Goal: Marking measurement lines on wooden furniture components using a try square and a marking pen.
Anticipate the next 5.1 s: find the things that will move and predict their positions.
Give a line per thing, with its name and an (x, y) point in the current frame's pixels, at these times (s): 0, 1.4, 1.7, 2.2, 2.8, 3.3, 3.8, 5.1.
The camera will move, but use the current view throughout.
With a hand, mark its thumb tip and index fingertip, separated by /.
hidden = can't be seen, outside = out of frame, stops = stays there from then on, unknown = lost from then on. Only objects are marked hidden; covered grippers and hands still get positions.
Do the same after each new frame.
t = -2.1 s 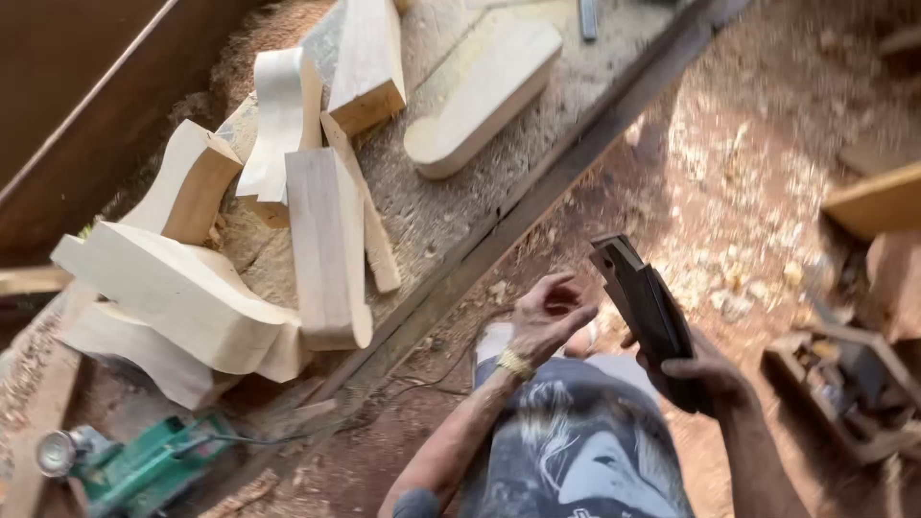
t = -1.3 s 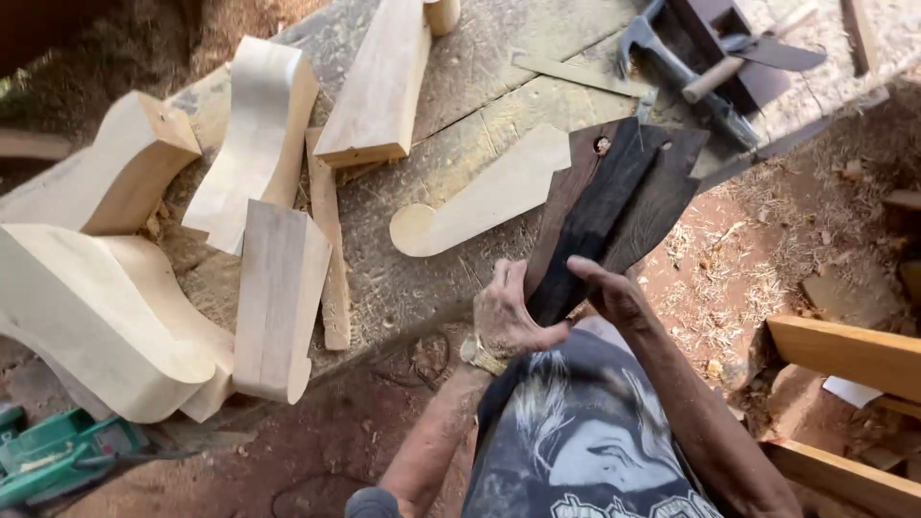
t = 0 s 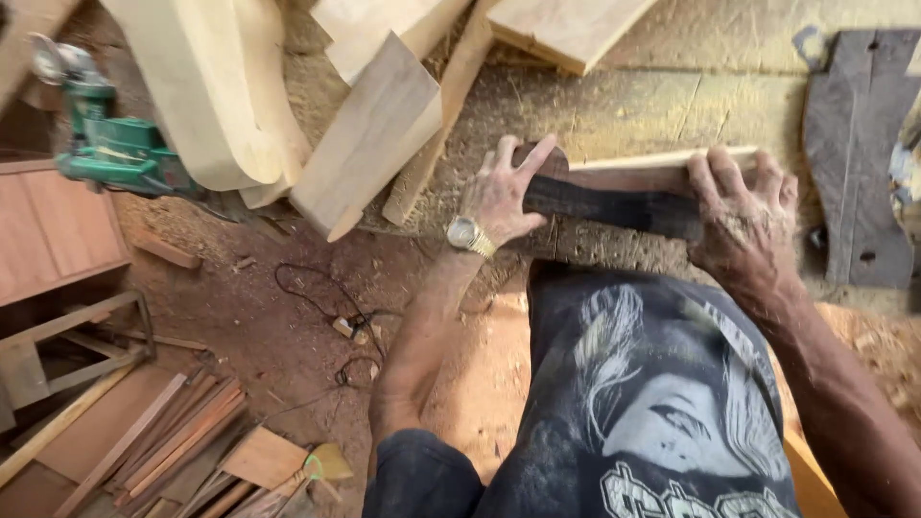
two-tone brown and black wooden template: (619, 199) (640, 195) (642, 190) (632, 191) (631, 189) (627, 191) (639, 189) (617, 202)
pale scroll-ended wooden furniture leg: (633, 167) (653, 171) (655, 167) (644, 168) (636, 161) (633, 162) (650, 158) (639, 168)
left hand: (544, 225)/(543, 134) (529, 194)/(571, 135) (534, 193)/(576, 132) (528, 197)/(568, 138) (520, 202)/(556, 144) (518, 208)/(553, 146) (518, 196)/(553, 136) (553, 206)/(511, 183)
right hand: (699, 235)/(698, 157) (637, 198)/(647, 159) (636, 192)/(645, 160) (640, 204)/(642, 158) (715, 255)/(745, 179) (714, 249)/(761, 207) (737, 236)/(777, 201) (682, 235)/(667, 163)

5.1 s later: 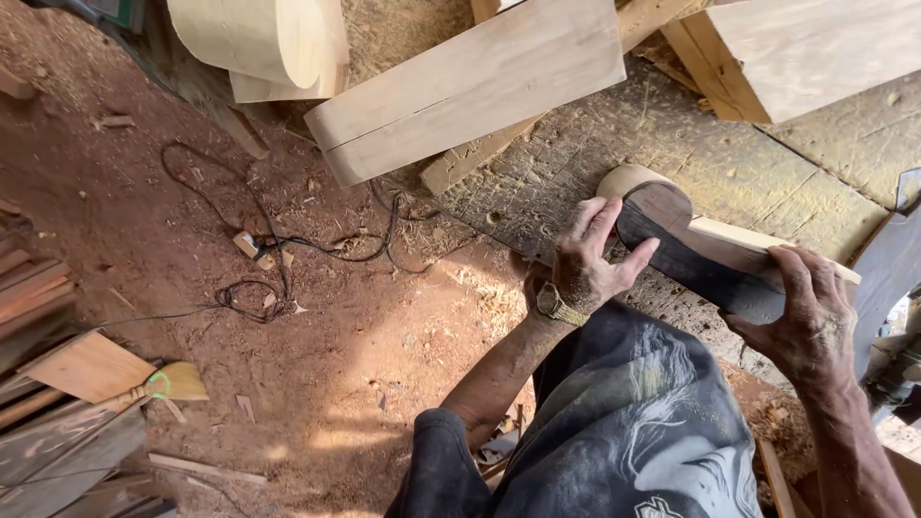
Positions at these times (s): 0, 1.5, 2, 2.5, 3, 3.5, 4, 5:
two-tone brown and black wooden template: (712, 266) (662, 233) (671, 228) (679, 240) (680, 242) (683, 242) (668, 236) (668, 235)
pale scroll-ended wooden furniture leg: (734, 237) (682, 216) (697, 207) (700, 219) (703, 222) (705, 218) (693, 217) (696, 218)
left hand: (653, 244)/(613, 196) (649, 261)/(706, 222) (640, 246)/(702, 212) (604, 216)/(709, 204) (618, 229)/(701, 204) (613, 225)/(692, 195) (622, 238)/(678, 201) (631, 247)/(690, 201)
right hand: (734, 312)/(774, 250) (698, 306)/(768, 243) (748, 334)/(776, 313) (760, 350)/(784, 331) (754, 344)/(779, 324) (765, 345)/(791, 323) (766, 346)/(782, 322) (750, 354)/(806, 320)

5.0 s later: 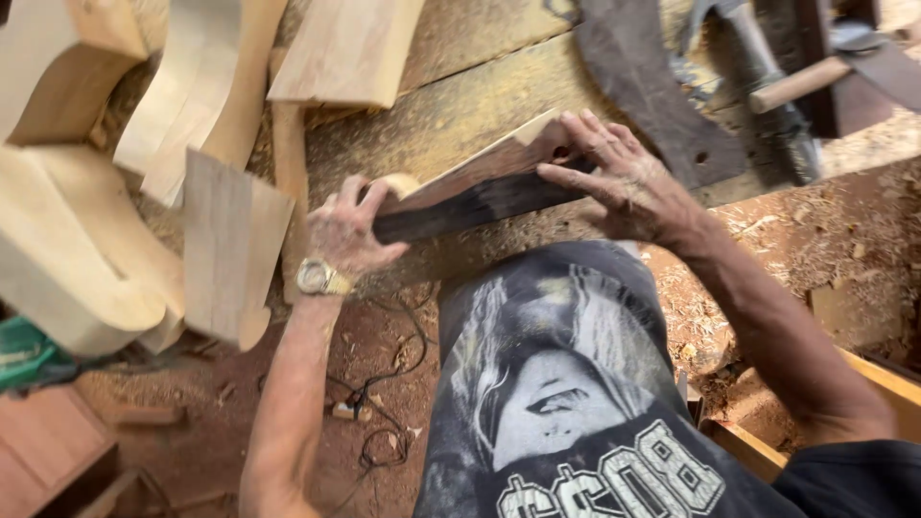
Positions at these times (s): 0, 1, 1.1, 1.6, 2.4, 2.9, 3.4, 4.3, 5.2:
two-tone brown and black wooden template: (468, 190) (462, 184) (462, 184) (486, 194) (476, 208) (474, 212) (474, 209) (469, 215) (463, 211)
pale scroll-ended wooden furniture leg: (468, 161) (461, 151) (461, 151) (492, 159) (456, 188) (453, 188) stops
marking pen with black cap: hidden hidden hidden hidden (630, 77) (576, 90) (546, 95) (557, 100) (560, 96)
left hand: (404, 247)/(389, 188) (432, 329)/(404, 326) (461, 294)/(429, 284) (506, 121)/(481, 113) (509, 129)/(489, 152) (512, 128)/(493, 150) (511, 127)/(492, 149) (497, 130)/(488, 148) (496, 131)/(488, 145)
right hand: (581, 217)/(543, 168) (836, 146)/(852, 150) (837, 145)/(843, 149) (833, 181)/(842, 185) (586, 110)/(587, 98) (551, 118)/(554, 110) (527, 127)/(526, 117) stops

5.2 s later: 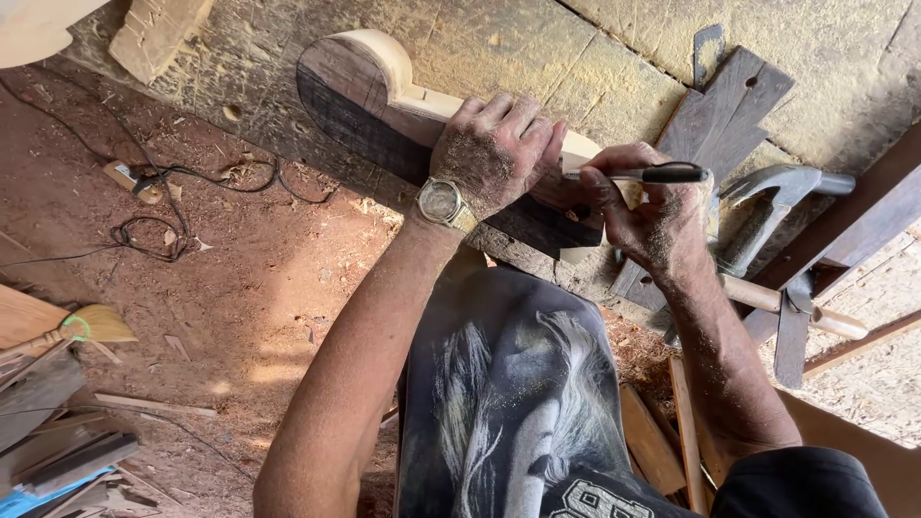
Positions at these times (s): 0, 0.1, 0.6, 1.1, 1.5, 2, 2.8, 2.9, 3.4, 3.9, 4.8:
pale scroll-ended wooden furniture leg: (449, 111) (449, 112) (454, 107) (467, 120) (463, 118) (461, 112) (455, 111) (454, 110) (456, 109) (456, 106) (454, 100)
marking pen with black cap: (640, 174) (656, 180) (590, 333) (587, 311) (588, 302) (587, 296) (586, 295) (587, 296) (591, 297) (588, 295) (617, 288)
left hand: (554, 132)/(532, 133) (558, 134)/(537, 133) (563, 113)/(532, 112) (559, 111)/(545, 105) (557, 108)/(542, 105) (554, 102)/(540, 98) (552, 103)/(539, 95) (552, 103)/(539, 95) (554, 104)/(527, 106) stops
right hand: (586, 172)/(597, 163) (610, 168)/(616, 169) (581, 293)/(595, 293) (574, 279)/(579, 289) (572, 271)/(577, 284) (572, 265)/(576, 275) (568, 262)/(574, 273) (568, 262)/(576, 271) (573, 264)/(579, 274) (572, 263)/(581, 270) (596, 247)/(601, 256)

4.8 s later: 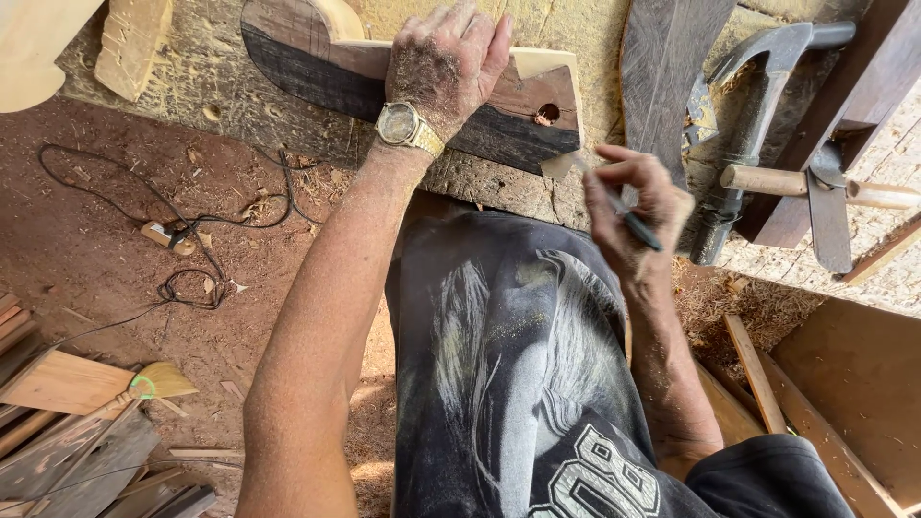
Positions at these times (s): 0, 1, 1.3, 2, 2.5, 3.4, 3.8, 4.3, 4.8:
two-tone brown and black wooden template: (414, 91) (402, 88) (402, 84) (398, 66) (397, 46) (421, 85) (405, 75) (396, 76) (405, 77)
pale scroll-ended wooden furniture leg: (414, 50) (396, 40) (394, 37) (379, 16) outside (417, 37) (401, 28) stops
marking pen with black cap: (622, 207) (588, 26) (587, 28) (691, 25) (654, 39) (566, 52) outside (510, 23) (523, 25)
left hand: (510, 23)/(483, 37) (510, 34)/(481, 44) (509, 32)/(481, 29) (465, 25)/outside (452, 4)/outside (493, 119)/(361, 37) (490, 121)/(367, 51) (423, 135)/(366, 60) (413, 132)/(373, 67)
right hand: (590, 170)/(597, 178) (545, 43)/(555, 43) (545, 45)/(555, 40) (641, 21)/(646, 17) (625, 20)/(618, 17) (516, 93)/(543, 30) outside (487, 61)/(475, 23) (498, 65)/(489, 28)

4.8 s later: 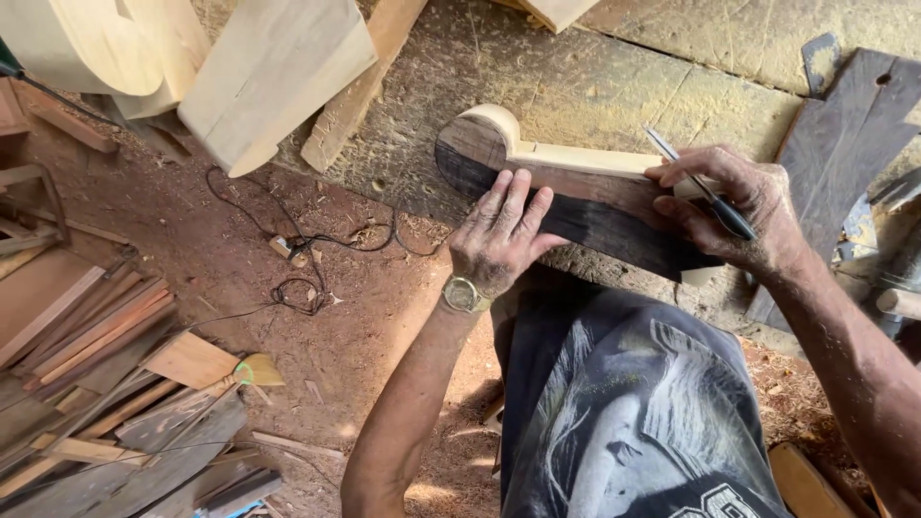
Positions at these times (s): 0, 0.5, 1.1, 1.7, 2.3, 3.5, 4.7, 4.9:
two-tone brown and black wooden template: (573, 201) (571, 193) (575, 194) (583, 197) (582, 210) (582, 179) (538, 159) (531, 162)
pale scroll-ended wooden furniture leg: (578, 160) (577, 143) (583, 142) (607, 148) (601, 166) (601, 136) (550, 119) (543, 124)
marking pen with black cap: (701, 184) (702, 173) (712, 173) (765, 191) (745, 211) (737, 170) (759, 225) (701, 194)
left hand: (565, 240)/(545, 188) (587, 239)/(542, 176) (572, 231)/(549, 176) (565, 232)/(557, 185) (551, 238)/(547, 200) (557, 221)/(575, 171) (590, 225)/(578, 166) (589, 222)/(580, 167)
right hand: (666, 210)/(667, 182) (659, 193)/(676, 172) (668, 194)/(686, 173) (681, 202)/(758, 180) (671, 218)/(736, 196) (658, 185)/(724, 160) (738, 213)/(738, 197) (671, 178)/(683, 166)

